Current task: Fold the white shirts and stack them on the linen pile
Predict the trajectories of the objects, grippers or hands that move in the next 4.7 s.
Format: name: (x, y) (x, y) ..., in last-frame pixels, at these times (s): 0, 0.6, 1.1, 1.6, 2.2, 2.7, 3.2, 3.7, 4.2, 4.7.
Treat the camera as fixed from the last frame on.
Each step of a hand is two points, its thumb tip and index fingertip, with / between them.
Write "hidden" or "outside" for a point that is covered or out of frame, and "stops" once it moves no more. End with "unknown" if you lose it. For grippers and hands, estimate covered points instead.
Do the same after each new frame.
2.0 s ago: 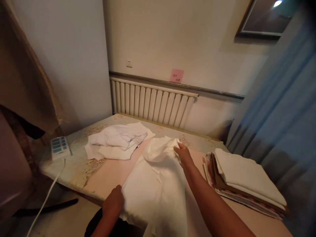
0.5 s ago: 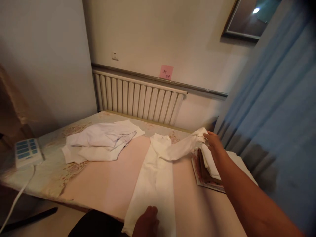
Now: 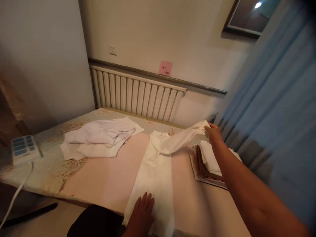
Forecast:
white long-sleeved shirt: (155, 183) (156, 182) (157, 173) (156, 162) (156, 165) (152, 160) (156, 164) (157, 164) (155, 163) (154, 163)
left hand: (148, 217)/(155, 200) (144, 188)/(147, 187) (142, 170)/(144, 172) (140, 163)/(142, 164) (141, 167)/(143, 168) (139, 164)/(142, 165) stops
right hand: (205, 127)/(203, 124) (176, 152)/(171, 147) (164, 164)/(162, 164) (156, 137)/(155, 138) (150, 132)/(151, 131) unknown

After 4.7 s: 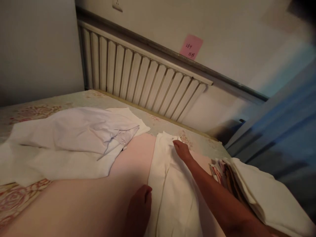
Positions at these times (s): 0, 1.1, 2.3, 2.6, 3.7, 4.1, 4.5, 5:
white long-sleeved shirt: (171, 192) (169, 200) (171, 215) (170, 217) (170, 220) (170, 219) (170, 219) (171, 222)
right hand: (175, 144)/(171, 141) (178, 162)/(174, 161) (168, 179)/(168, 168) (168, 178)/(168, 168) unknown

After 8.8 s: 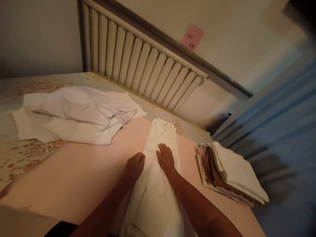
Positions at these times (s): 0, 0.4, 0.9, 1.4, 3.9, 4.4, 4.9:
white long-sleeved shirt: (157, 178) (157, 178) (157, 177) (157, 177) hidden (172, 175) (164, 167)
right hand: (159, 151)/(159, 145) (159, 151)/(158, 145) (162, 152)/(163, 145) (165, 161)/(167, 153) unknown

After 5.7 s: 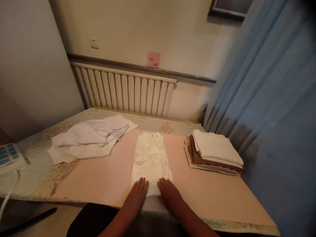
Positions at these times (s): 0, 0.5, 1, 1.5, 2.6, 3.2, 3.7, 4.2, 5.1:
white long-sleeved shirt: (152, 163) (154, 170) (153, 169) (153, 169) (153, 169) (154, 169) (154, 168) (154, 170) (155, 174)
left hand: (140, 192)/(148, 183) (146, 207)/(152, 193) (134, 179)/(135, 176) (136, 171)/(138, 171) (139, 169)/(138, 167) (142, 170)/(144, 166) (149, 179)/(151, 170) (147, 181)/(149, 170) (130, 209)/(140, 190)
right hand: (162, 193)/(157, 184) (160, 191)/(158, 179) (152, 187)/(151, 175) (153, 186)/(151, 175) (153, 185)/(151, 175) (153, 185)/(151, 174) (158, 179)/(157, 170) (168, 180)/(165, 171) (182, 204)/(179, 188)

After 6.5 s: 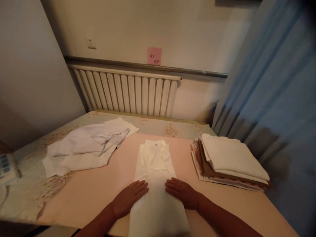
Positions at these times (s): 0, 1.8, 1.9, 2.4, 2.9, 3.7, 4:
left hand: (139, 199)/(149, 190) (134, 194)/(135, 197) (135, 195)/(136, 198) (141, 183)/(140, 186) (137, 186)/(136, 187) (166, 193)/(167, 182) (165, 192)/(165, 180)
right hand: (175, 202)/(166, 190) (178, 187)/(176, 188) (179, 190)/(177, 191) (182, 197)/(179, 198) (181, 196)/(178, 198) (180, 195)/(178, 195) (181, 196)/(179, 194)

